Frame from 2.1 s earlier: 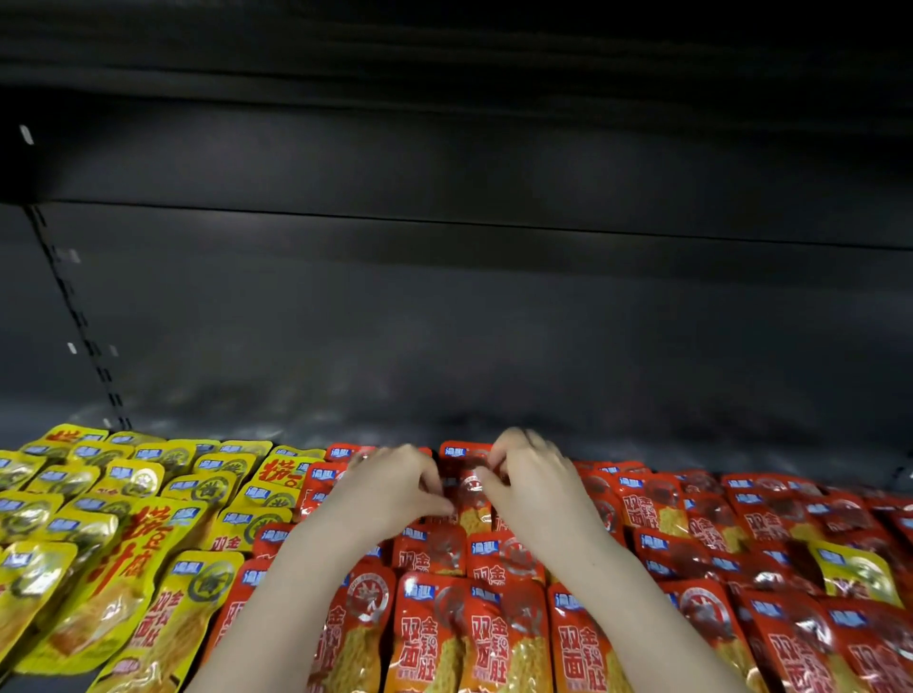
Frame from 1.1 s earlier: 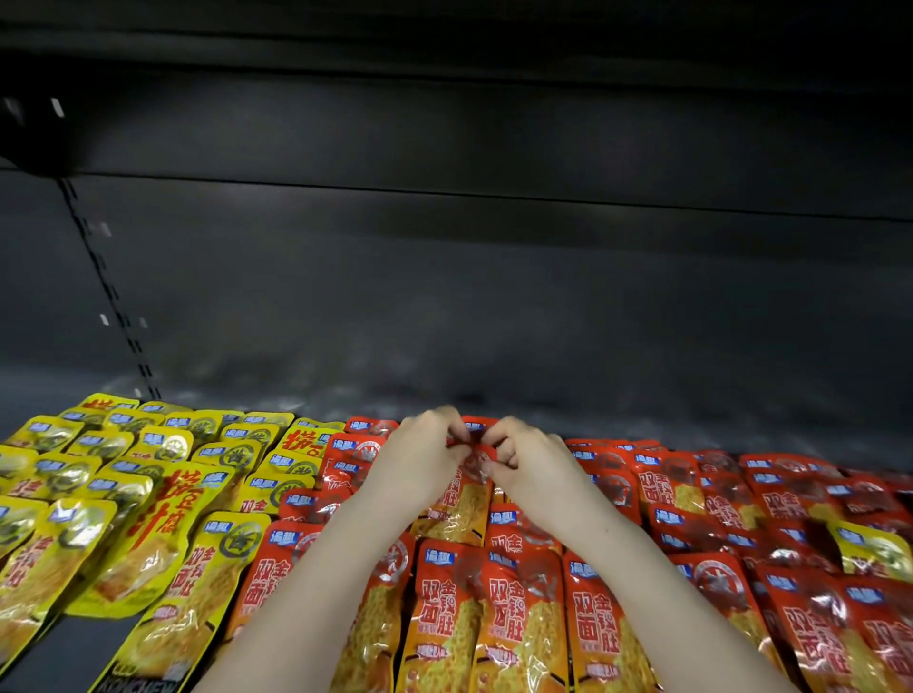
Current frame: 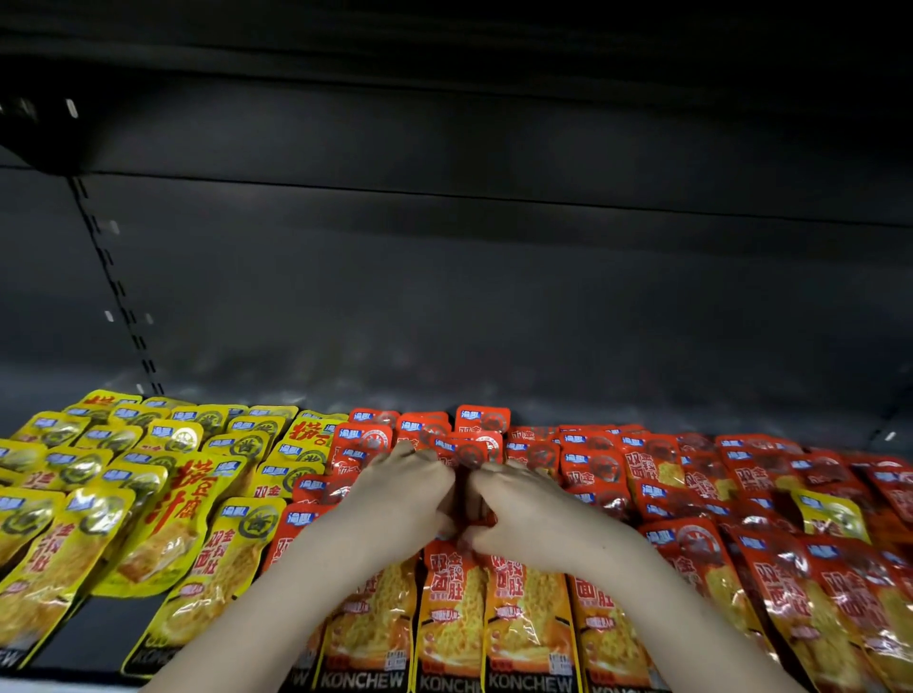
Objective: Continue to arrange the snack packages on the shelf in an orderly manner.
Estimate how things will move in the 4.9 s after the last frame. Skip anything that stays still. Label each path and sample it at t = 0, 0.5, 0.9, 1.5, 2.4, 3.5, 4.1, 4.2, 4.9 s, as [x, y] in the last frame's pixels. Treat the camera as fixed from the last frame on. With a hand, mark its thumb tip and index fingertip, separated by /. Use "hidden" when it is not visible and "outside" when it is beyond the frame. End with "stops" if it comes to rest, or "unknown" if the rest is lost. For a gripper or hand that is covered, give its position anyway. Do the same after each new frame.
left hand: [453, 514]/[442, 493] [448, 454]/[439, 431] [462, 475]/[459, 444] [483, 431]/[487, 418] [525, 456]/[518, 454] [494, 493]/[526, 446] [649, 497]/[654, 486] [663, 495]/[660, 490] [633, 479]/[638, 488]
right hand: [461, 530]/[473, 511] [465, 469]/[465, 468] [499, 446]/[502, 421] [523, 428]/[515, 416] [541, 460]/[545, 459] [528, 572]/[526, 506] [677, 550]/[674, 502] stops

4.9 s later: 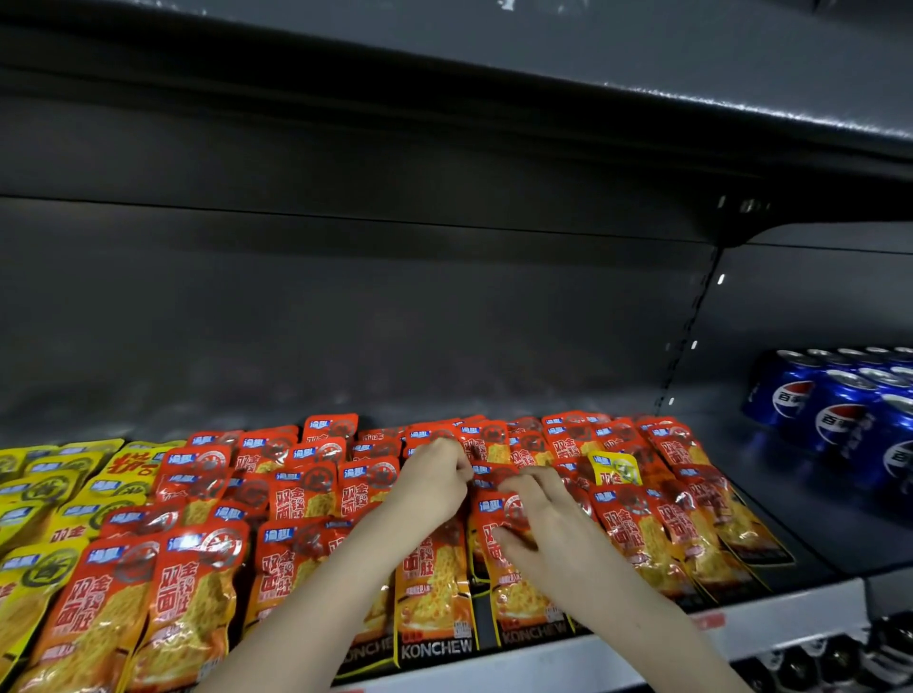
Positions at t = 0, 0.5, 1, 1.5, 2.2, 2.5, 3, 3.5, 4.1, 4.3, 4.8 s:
left hand: [461, 462]/[468, 470] [477, 462]/[492, 470] [467, 457]/[467, 451] [464, 440]/[466, 439] [490, 464]/[491, 447] [482, 444]/[480, 441] [450, 517]/[449, 455] [426, 607]/[425, 486] [437, 577]/[431, 483] [418, 514]/[422, 479] [372, 470]/[383, 439]
right hand: [486, 520]/[490, 472] [490, 496]/[488, 474] [519, 456]/[515, 450] [516, 448]/[504, 441] [498, 471]/[494, 457] [493, 493]/[501, 450] [481, 495]/[481, 457] [438, 539]/[434, 486] [427, 472]/[424, 454] [427, 471]/[426, 463] [442, 454]/[434, 458]

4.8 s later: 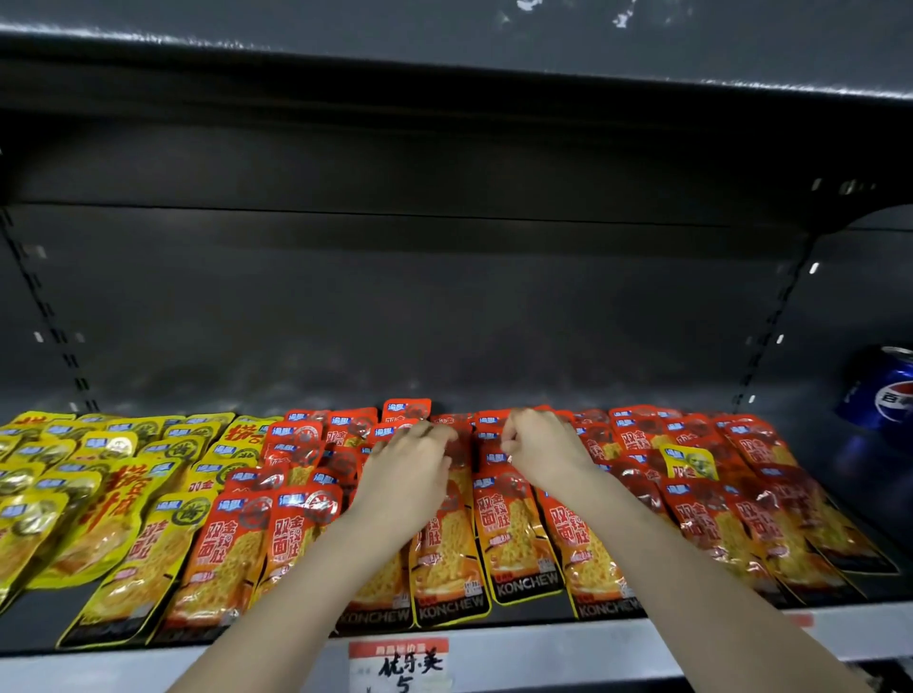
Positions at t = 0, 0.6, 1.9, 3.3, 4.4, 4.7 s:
left hand: [449, 448]/[457, 421] [471, 575]/[452, 477] [376, 495]/[373, 441] [489, 443]/[498, 407] [670, 445]/[652, 430] [687, 427]/[678, 422]
right hand: [512, 439]/[503, 442] [466, 490]/[464, 463] [408, 487]/[408, 453] [494, 479]/[485, 450] [690, 453]/[702, 444] [719, 433]/[711, 417]

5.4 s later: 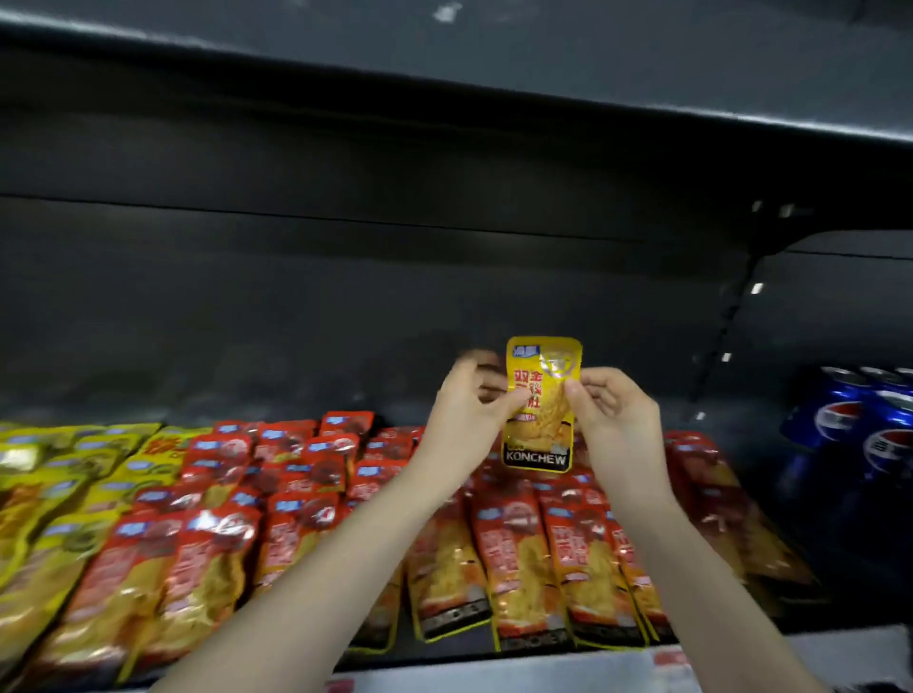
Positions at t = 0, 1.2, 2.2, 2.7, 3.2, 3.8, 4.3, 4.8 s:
small yellow snack packet: [541, 403] outside outside outside outside outside stops
red Konchew snack packet: [203, 586] [203, 586] [203, 586] [203, 586] [203, 586] [203, 586] [223, 594] [243, 592]
left hand: [530, 387]/[512, 363] outside outside outside outside [150, 498]/[166, 466] [188, 486]/[204, 449] [244, 475]/[257, 453]
right hand: [567, 380]/[562, 381] [25, 535]/[31, 482] outside outside outside [168, 536]/[195, 482] [200, 542]/[224, 477] [302, 477]/[284, 451]

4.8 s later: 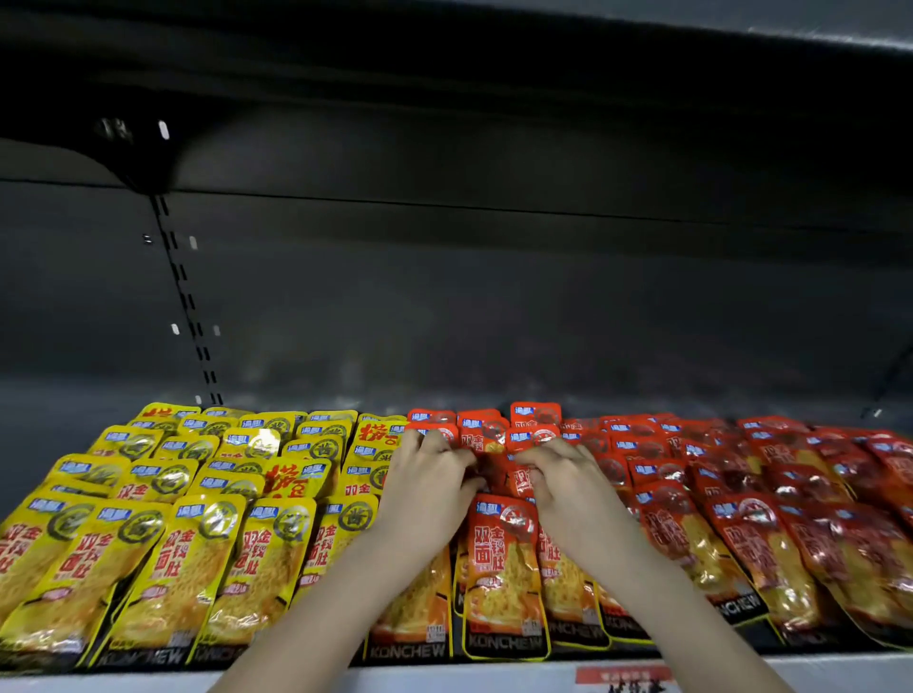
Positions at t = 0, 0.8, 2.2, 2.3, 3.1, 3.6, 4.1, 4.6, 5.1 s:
red Konchew snack packet: [492, 474] [475, 483] [475, 493] [477, 490] [480, 483] [480, 474] [485, 468] [477, 472] [473, 488]
left hand: [485, 464]/[479, 443] [466, 452]/[454, 420] [443, 443]/[446, 420] [441, 441]/[445, 415] [484, 494]/[468, 433] [489, 488]/[471, 429] [479, 479]/[463, 446] [473, 474]/[464, 442] [461, 471]/[446, 448]
right hand: [539, 468]/[510, 442] [478, 470]/[477, 459] [467, 467]/[464, 447] [471, 460]/[469, 443] [474, 444]/[464, 428] [478, 433]/[476, 436] [484, 419]/[474, 417] [484, 470]/[491, 465] [479, 465]/[487, 459]

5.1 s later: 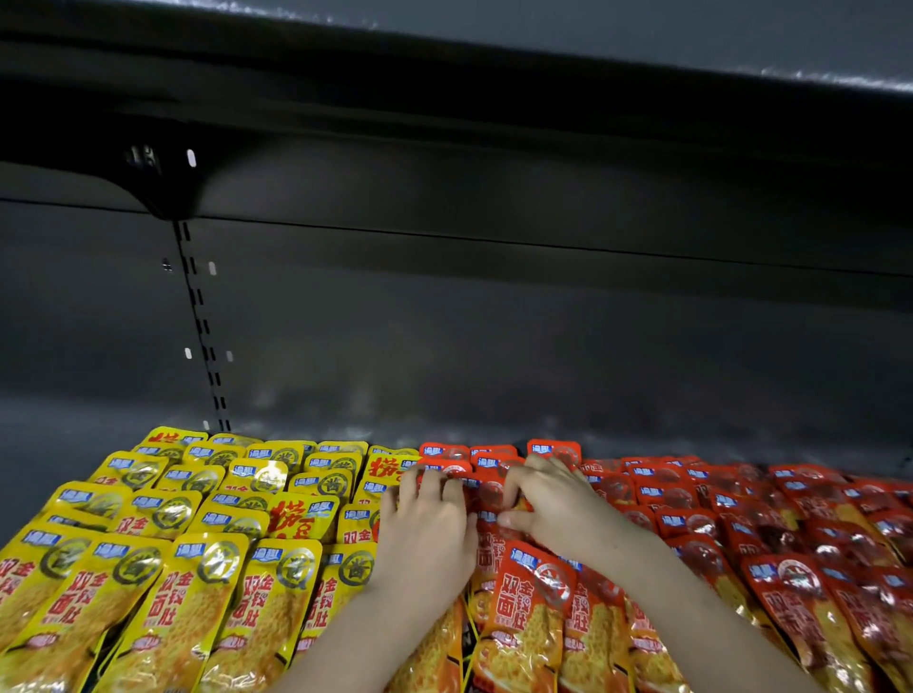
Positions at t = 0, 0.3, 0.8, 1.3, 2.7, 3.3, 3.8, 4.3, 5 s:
red Konchew snack packet: [525, 620] [525, 620] [525, 620] [525, 620] [525, 620] [525, 620] [525, 620] [520, 632] [503, 611]
red Konchew snack packet: [488, 534] [490, 537] [494, 534] [510, 526] [507, 531] [493, 544] stops
left hand: [476, 516]/[459, 488] [476, 496]/[456, 461] [465, 489]/[476, 458] [500, 534]/[488, 502] [483, 508]/[467, 465] [477, 511]/[467, 472] [453, 483]/[468, 464] [464, 629]/[444, 566] [443, 560]/[425, 494]
right hand: [494, 510]/[503, 502] [486, 511]/[500, 504] [479, 504]/[480, 484] [499, 479]/[500, 466] [501, 511]/[510, 474] [474, 497]/[487, 482] [532, 492]/[533, 489] [512, 578]/[517, 528] [491, 545]/[490, 501]

